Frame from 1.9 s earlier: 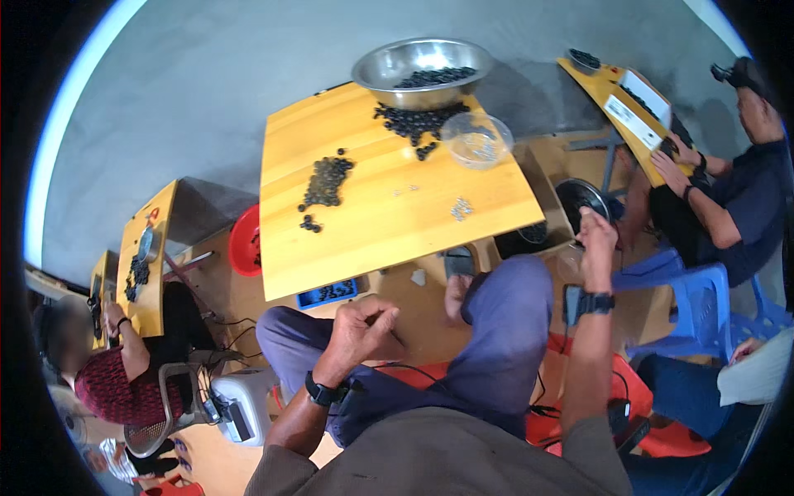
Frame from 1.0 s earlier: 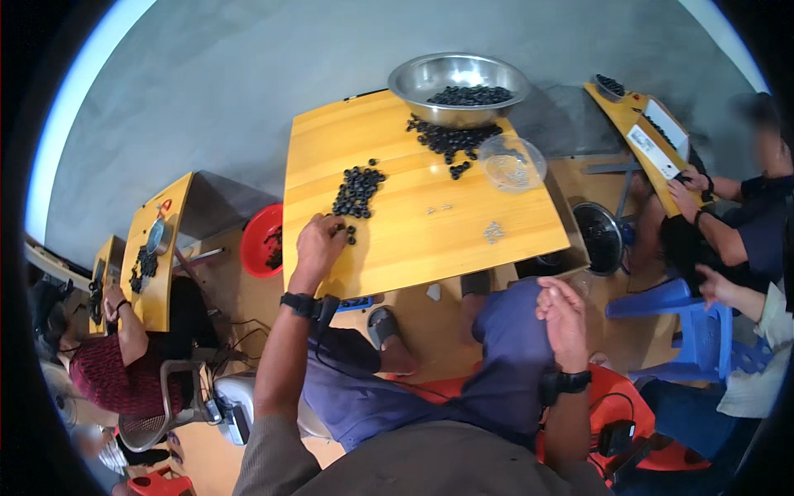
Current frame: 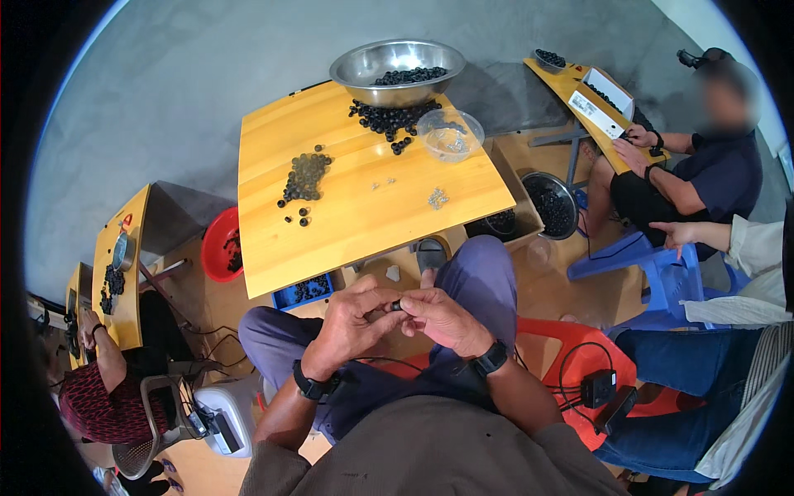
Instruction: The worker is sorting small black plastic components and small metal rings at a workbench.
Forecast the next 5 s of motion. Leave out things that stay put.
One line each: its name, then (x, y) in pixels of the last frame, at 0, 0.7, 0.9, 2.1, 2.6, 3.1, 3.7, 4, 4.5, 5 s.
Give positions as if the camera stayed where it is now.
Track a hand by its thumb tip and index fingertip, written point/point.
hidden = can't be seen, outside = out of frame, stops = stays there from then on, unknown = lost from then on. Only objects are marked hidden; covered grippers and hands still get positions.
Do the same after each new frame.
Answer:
black plastic cap: (396, 305) (445, 315) (458, 319) (491, 296) (477, 290) (396, 286) (398, 288) (403, 290) (461, 291) (505, 291)
small metal ring: (375, 186) (375, 186) (375, 186) (370, 205) (362, 206) hidden hidden hidden hidden hidden
black plastic cap: (288, 219) (288, 219) (288, 219) (288, 219) (288, 219) (288, 219) (288, 219) (288, 219) (288, 219) (344, 224)
left hand: (397, 318)/(398, 299) (447, 326)/(448, 309) (459, 331)/(461, 315) (367, 216)/(364, 208) (359, 221)/(357, 214) (381, 299)/(385, 286) (384, 299)/(382, 289) (390, 300)/(390, 289) (449, 318)/(446, 281) (336, 228)/(336, 219)
right hand: (404, 303)/(389, 310) (455, 312)/(439, 314) (467, 318)/(453, 320) (502, 298)/(484, 303) (489, 290)/(469, 300) (406, 290)/(391, 286) (409, 288)/(393, 287) (413, 291)/(396, 290) (456, 290)/(441, 287) (513, 295)/(500, 298)

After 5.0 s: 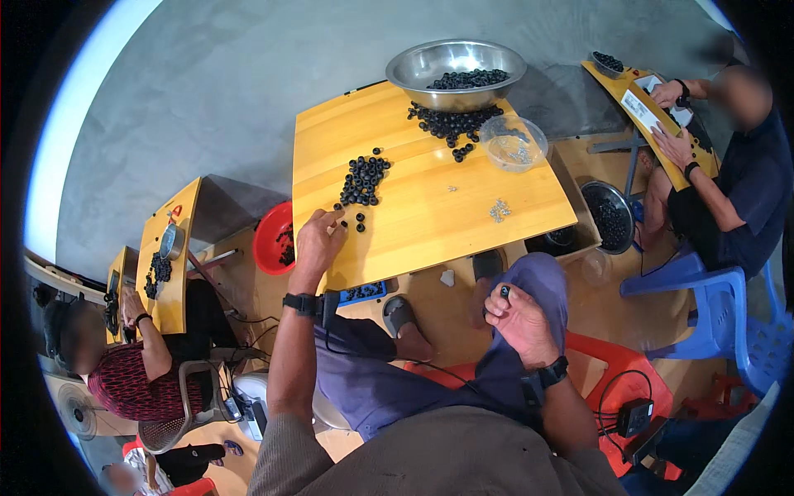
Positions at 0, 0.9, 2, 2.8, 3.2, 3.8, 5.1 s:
black plastic cap: (505, 291) (408, 288) (417, 294) hidden hidden hidden (425, 289)
black plastic cap: (344, 224) (396, 290) (412, 293) hidden hidden hidden (416, 282)
left hand: (336, 228)/(336, 219) (393, 296)/(395, 287) (407, 304)/(406, 290) (409, 307)/(413, 291) (421, 290)/(421, 296) (427, 287)/(431, 298) (424, 296)/(428, 279)
right hand: (513, 295)/(500, 298) (417, 290)/(401, 284) (427, 295)/(407, 289) (420, 300)/(405, 296) (414, 304)/(402, 309) (419, 307)/(413, 312) (436, 289)/(414, 284)

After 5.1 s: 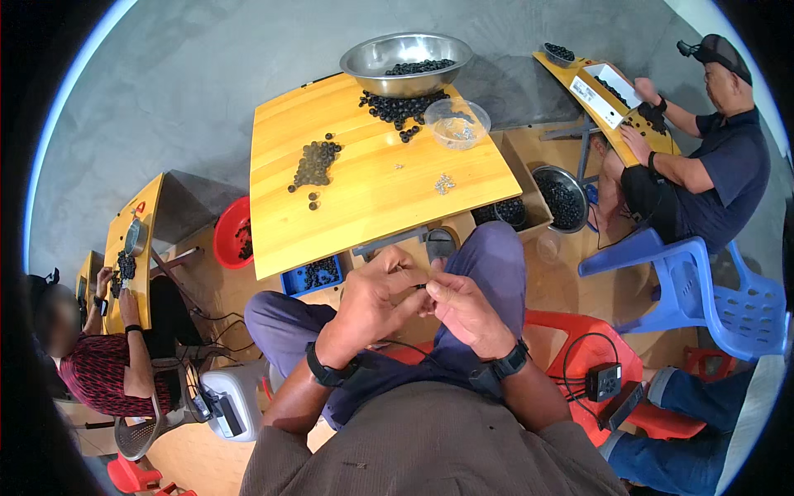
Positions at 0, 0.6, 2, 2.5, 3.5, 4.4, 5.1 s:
black plastic cap: (422, 286) (416, 291) hidden hidden (417, 287) hidden (424, 270)
black plastic cap: (418, 286) (411, 291) hidden hidden (413, 289) hidden (422, 270)
left hand: (421, 294)/(426, 277) (418, 299)/(425, 284) (417, 279)/(416, 292) (419, 292)/(420, 290) (419, 296)/(421, 280) (413, 275)/(407, 280) (424, 282)/(426, 262)
right hand: (433, 287)/(410, 281) (427, 293)/(409, 288) (406, 299)/(401, 308) (400, 317)/(400, 324) (428, 285)/(416, 298) (396, 299)/(389, 304) (438, 264)/(417, 272)

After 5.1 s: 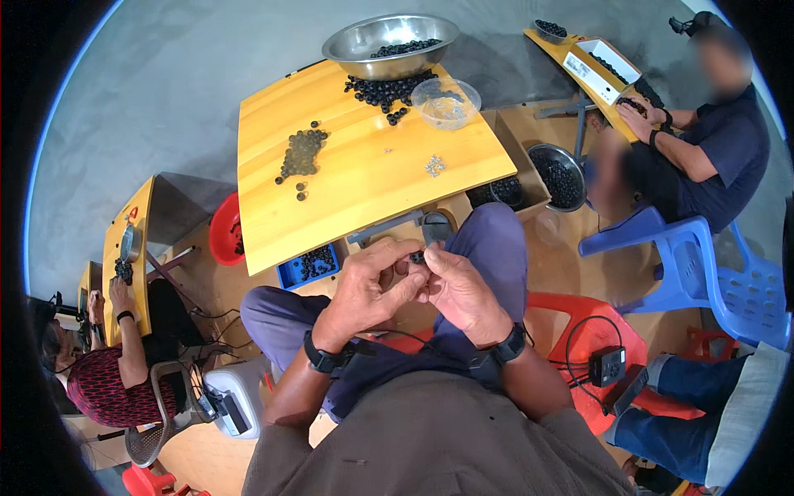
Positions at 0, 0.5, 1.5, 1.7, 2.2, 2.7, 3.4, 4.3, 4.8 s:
black plastic cap: (417, 258) (410, 267) hidden hidden hidden hidden hidden (541, 179) hidden
black plastic cap: (414, 258) (406, 267) hidden hidden hidden hidden hidden (541, 179) hidden
left hand: (417, 270)/(418, 249) (415, 279)/(414, 265) (406, 268)/(401, 260) (411, 268)/(406, 276) (419, 244)/(424, 259) (431, 261)/(425, 274) (435, 253)/(434, 269) (405, 264)/(404, 265) (300, 210)/(290, 205)
right hand: (431, 251)/(410, 260) (425, 261)/(416, 280) (406, 274)/(393, 277) (393, 281)/(386, 292) (410, 263)/(401, 269) (416, 286)/(416, 298) (420, 274)/(414, 283) (545, 181)/(537, 182) (527, 159)/(526, 164)

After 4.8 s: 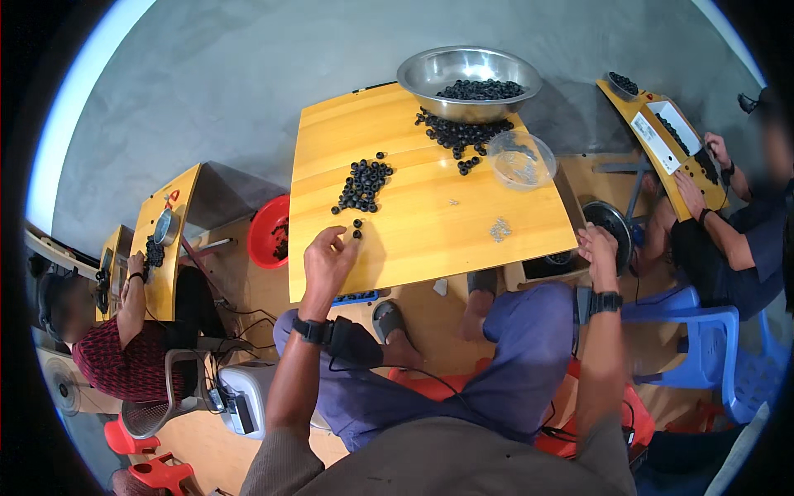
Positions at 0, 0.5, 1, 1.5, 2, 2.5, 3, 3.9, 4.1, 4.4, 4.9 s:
black plastic cap: (357, 234) (380, 248) (459, 321) (500, 302) (544, 291) (557, 294) (550, 291) (506, 300) (502, 314) (506, 311) (513, 306)
left hand: (351, 246)/(342, 237) (381, 259)/(376, 252) (455, 334)/(456, 312) (474, 307)/(476, 292) (493, 229)/(490, 212) (428, 203)/(423, 189) (382, 186)/(377, 184) (492, 305)/(491, 300) (486, 315)/(486, 315) (475, 322)/(473, 326) (458, 321)/(461, 323)
right hand: (585, 226)/(582, 229) (512, 290)/(498, 287) (463, 316)/(446, 322) (501, 305)/(487, 306) (544, 297)/(525, 300) (558, 302)/(538, 305) (552, 299)/(531, 303) (501, 301)/(491, 304) (497, 311)/(486, 315) (482, 327)/(470, 333) (476, 326)/(464, 336)

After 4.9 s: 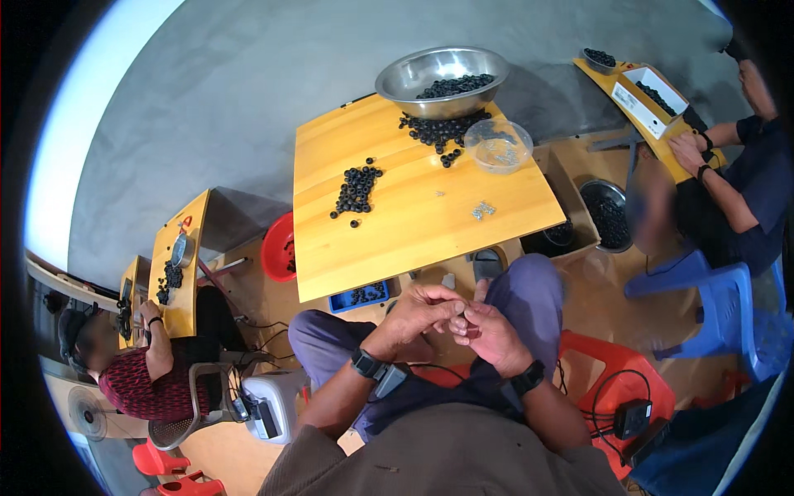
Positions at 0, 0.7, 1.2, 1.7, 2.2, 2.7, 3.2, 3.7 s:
black plastic cap: (497, 284) (508, 277) (480, 284) (452, 320) (447, 333) (449, 332) (447, 335) (444, 336)
black plastic cap: (340, 208) (334, 213) (379, 248) (436, 326) (431, 348) (428, 343) (440, 347) (440, 348)
left hand: (453, 303)/(457, 306) (342, 218)/(334, 215) (376, 258)/(370, 252) (433, 328)/(437, 317) (431, 343)/(431, 337) (430, 342)/(429, 331) (438, 344)/(437, 332) (437, 345)/(438, 334)
right hand: (470, 306)/(460, 317) (517, 276)/(509, 289) (490, 285)/(479, 291) (461, 322)/(444, 313) (457, 333)/(438, 326) (460, 334)/(440, 332) (456, 337)/(439, 332) (449, 336)/(433, 332)

